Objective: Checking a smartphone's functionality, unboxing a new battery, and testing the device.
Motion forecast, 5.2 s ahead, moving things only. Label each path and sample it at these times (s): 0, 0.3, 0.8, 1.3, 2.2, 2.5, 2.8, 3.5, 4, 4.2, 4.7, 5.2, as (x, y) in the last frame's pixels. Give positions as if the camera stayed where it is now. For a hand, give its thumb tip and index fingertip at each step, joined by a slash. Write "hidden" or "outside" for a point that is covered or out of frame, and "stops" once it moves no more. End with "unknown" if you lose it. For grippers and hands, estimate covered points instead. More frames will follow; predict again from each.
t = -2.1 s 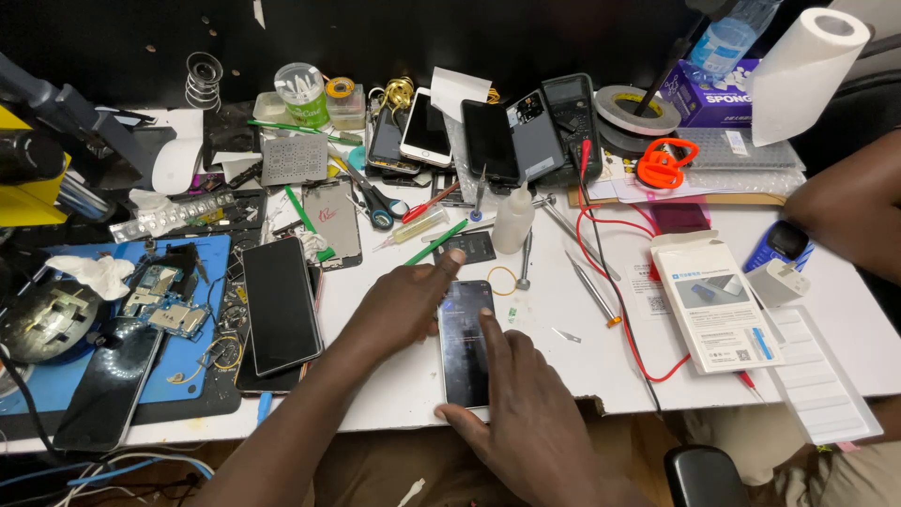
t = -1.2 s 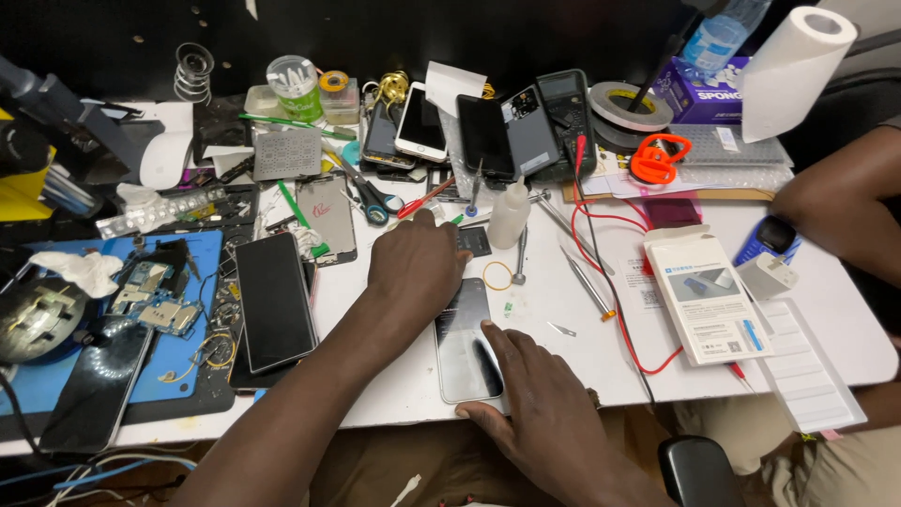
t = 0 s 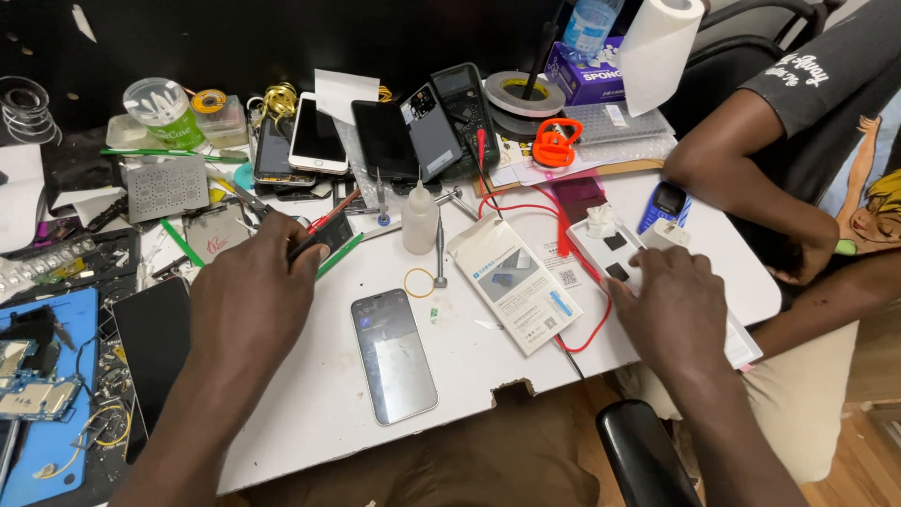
black phone battery: (322, 239) (321, 306) (340, 380) (414, 331) (405, 353) (420, 353) (403, 364) (406, 353) (403, 342) (413, 347) (385, 344) (400, 366)
white plastic battery tray: (619, 256) (628, 249) (400, 339) (389, 349) (402, 358) (405, 358) (407, 355) (403, 363) (404, 366) (411, 371) (393, 351) (402, 371)
crumpled white tissue: (602, 220) (620, 210) hidden hidden (348, 345) (352, 346) (351, 343) (330, 351) (326, 356) (337, 359) (314, 342) (333, 346)
small triangular sticker: hidden hidden hidden (442, 371) (448, 388) hidden hidden hidden hidden hidden (473, 321) hidden
left hand: (314, 252)/(297, 256) (325, 305)/(326, 291) (368, 344)/(384, 346) (364, 355)/(371, 314) (378, 361)/(360, 299) (380, 364)/(363, 303) (379, 366)/(361, 299) (398, 377)/(357, 308) (408, 368)/(352, 338) (397, 373)/(360, 340) (384, 352)/(339, 325) (393, 372)/(360, 335)
right hand: (612, 282)/(637, 267) (626, 282)/(643, 297) (413, 412)/(425, 401) (488, 320)/(489, 303) (456, 347)/(457, 328) (444, 377)/(468, 339) (450, 370)/(463, 369) (451, 363)/(478, 340) (452, 358)/(468, 361) (457, 373)/(450, 338) (503, 330)/(484, 302) (451, 398)/(436, 351)

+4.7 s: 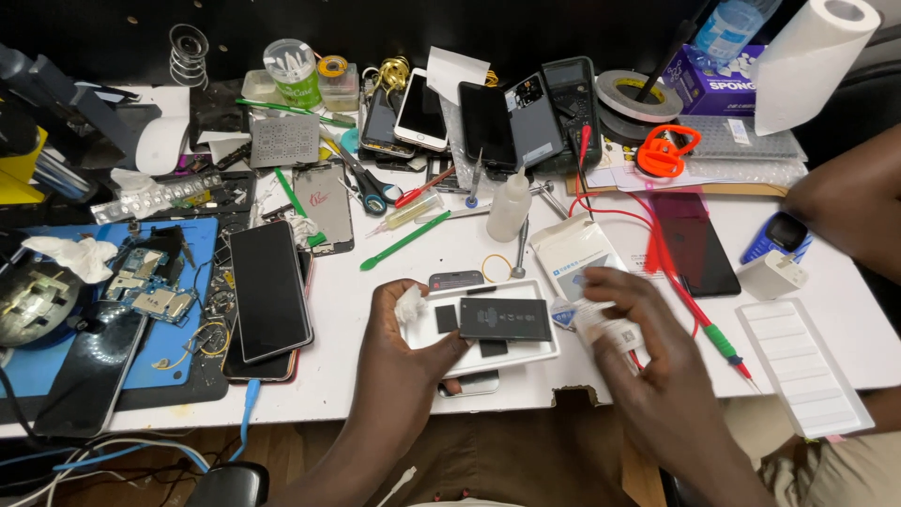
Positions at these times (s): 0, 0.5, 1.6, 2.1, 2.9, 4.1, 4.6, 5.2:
black phone battery: (504, 318) (513, 343) (522, 334) (485, 340) (520, 350) hidden hidden hidden
white plastic battery tray: (479, 331) (485, 351) (497, 355) (462, 354) (496, 358) (482, 395) hidden hidden
ribbed plastic tray lid: (804, 366) (804, 366) (804, 366) (804, 366) (661, 363) (501, 368) (504, 367) (630, 261)
crumpled white tissue: (411, 306) (429, 313) (428, 319) (377, 298) (357, 289) stops
small triangular sticker: (566, 318) hidden hidden (543, 315) stops
left hand: (471, 330)/(431, 295) (477, 350)/(449, 309) (480, 355)/(450, 314) (412, 306)/(396, 282) (441, 291)/(477, 277) (446, 296)/(472, 297) (464, 318)/(486, 288) (569, 315)/(560, 285)
right hand: (597, 333)/(582, 301) (531, 388)/(522, 339) (549, 346)/(550, 299) (602, 344)/(613, 281) (680, 409)/(674, 352) (505, 422)/(509, 329) (522, 400)/(522, 318) (635, 267)/(633, 270)

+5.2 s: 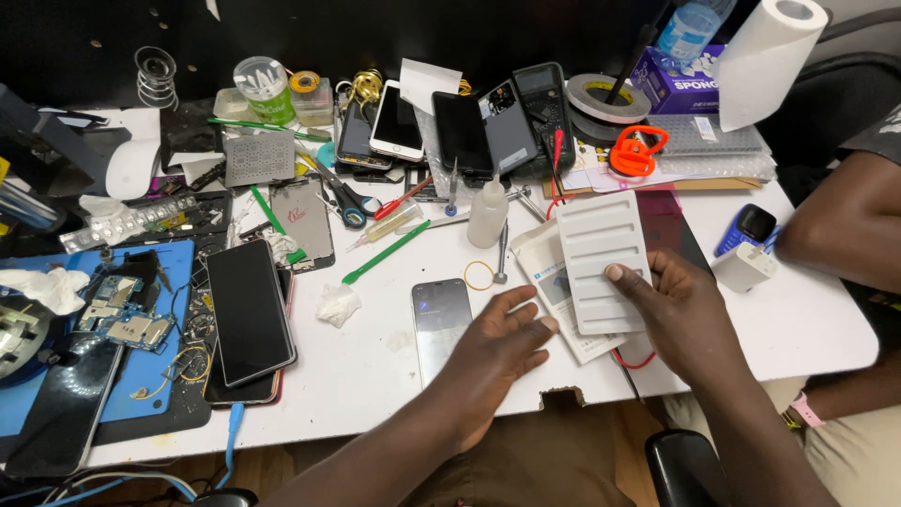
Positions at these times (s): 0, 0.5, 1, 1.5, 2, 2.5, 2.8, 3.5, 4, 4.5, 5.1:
white plastic battery tray: hidden hidden (680, 284) (712, 318) (584, 352) hidden hidden hidden hidden hidden hidden
ribbed plastic tray lid: (605, 263) (641, 298) (688, 311) (713, 340) hidden hidden hidden hidden hidden hidden hidden
white cardboard battery box: (556, 289) (543, 332) (555, 373) (584, 382) (581, 372) (585, 361) (589, 365) (584, 363) (587, 355) (595, 343) (582, 354)
left hand: (549, 320)/(541, 290) (533, 336)/(541, 268) (531, 376)/(515, 342) (555, 395)/(568, 343) (545, 391)/(529, 335) (547, 387)/(557, 335) (551, 392)/(569, 352) (552, 382)/(568, 342) (550, 347)/(532, 324) (558, 357)/(553, 321) (559, 348)/(571, 336)
right hand: (612, 268)/(611, 271) (649, 328)/(653, 306) (616, 334)/(639, 325) (648, 365)/(662, 337) (596, 394)/(585, 352) (613, 369)/(596, 338) (621, 371)/(601, 352) (622, 368)/(655, 343) (639, 342)/(661, 332) (630, 341)/(635, 335) (626, 352)/(622, 332)

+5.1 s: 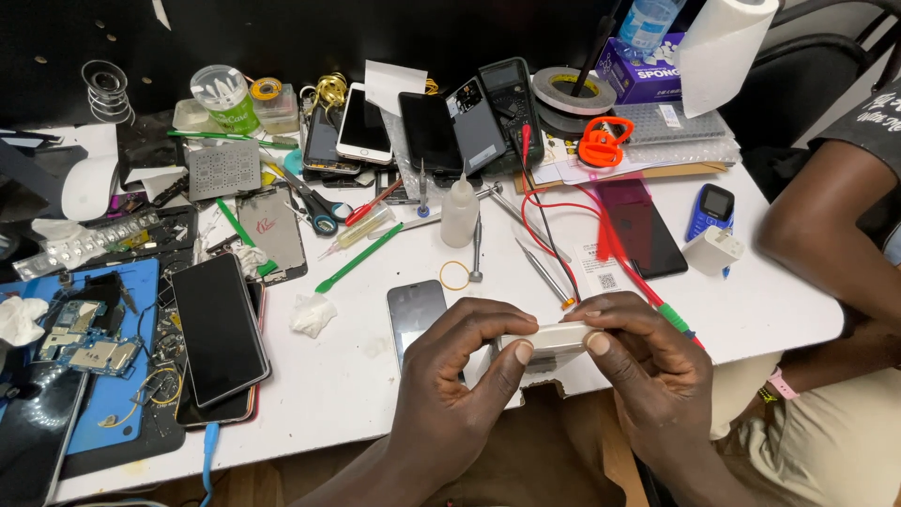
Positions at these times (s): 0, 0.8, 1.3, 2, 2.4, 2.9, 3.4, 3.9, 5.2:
white cardboard battery box: (546, 349) (555, 346) (759, 304) (803, 335) (802, 325) (757, 324) stops
red translucent plastic film: (625, 220) (625, 220) (625, 220) (625, 220) (625, 220) (625, 220) (645, 202) (635, 205) (635, 205)
left hand: (524, 345)/(537, 331) (521, 375)/(535, 348) (530, 387)/(546, 355) (433, 407)/(453, 399) (418, 408)/(438, 400) (431, 409)/(433, 406) (417, 414)/(424, 413) (416, 392)/(377, 329) (376, 351)/(380, 320)
right hand: (595, 342)/(590, 323) (593, 355)/(582, 346) (777, 330)/(851, 330) (759, 373)/(783, 360) (759, 352)/(786, 334) (693, 321)/(694, 304) (581, 253)/(566, 241) (483, 339)/(472, 307) (458, 342)/(444, 339)

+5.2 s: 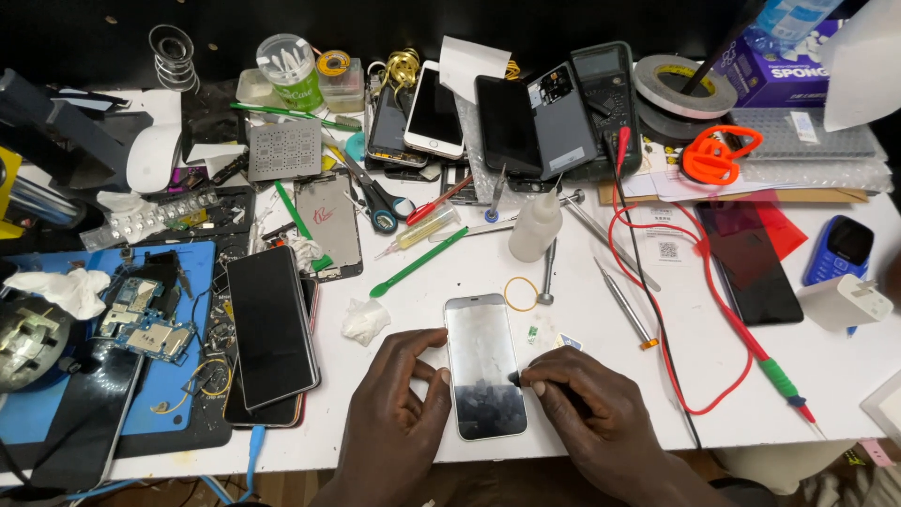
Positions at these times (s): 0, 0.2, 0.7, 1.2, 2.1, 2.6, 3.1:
silver-edged smartphone: (483, 366) (483, 366) (483, 366) (483, 366) (496, 353) (491, 357) (506, 374)
left hand: (443, 375)/(448, 338) (446, 377)/(453, 341) (461, 398)/(470, 374) (459, 393)/(451, 334) (432, 311)/(458, 286) (442, 302)/(515, 304) (518, 350)/(496, 303)
right hand: (539, 383)/(522, 375) (539, 386)/(522, 378) (540, 390)/(529, 378) (537, 390)/(534, 359) (492, 430)/(524, 331) (492, 436)/(531, 332) (546, 376)/(558, 325)

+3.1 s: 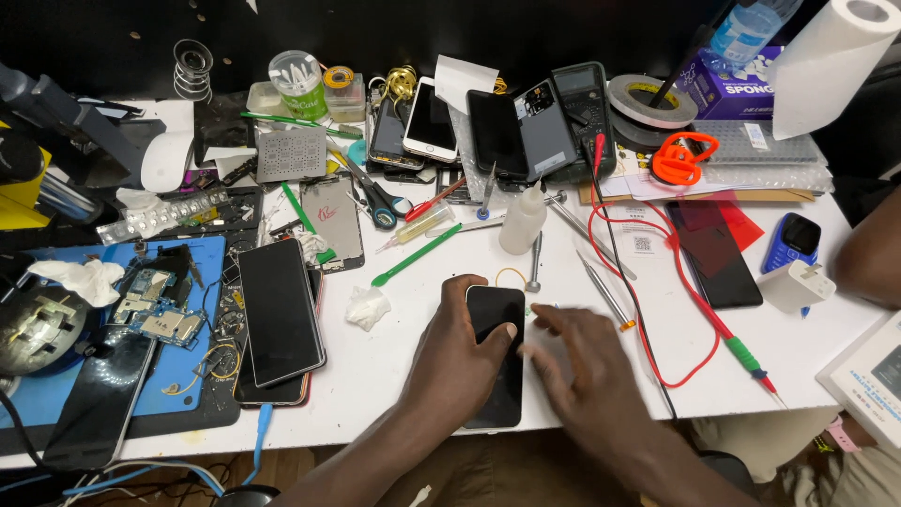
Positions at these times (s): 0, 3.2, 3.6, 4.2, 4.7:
bunch of metal screwdrivers: (604, 290) (596, 220) stops
small triangular sticker: (553, 315) (553, 315) (553, 315) (554, 290) (547, 241)
right hand: (531, 351)/(541, 305) (597, 241)/(616, 192) (586, 314)/(585, 301) (573, 298)/(556, 279) (551, 310)/(523, 284)

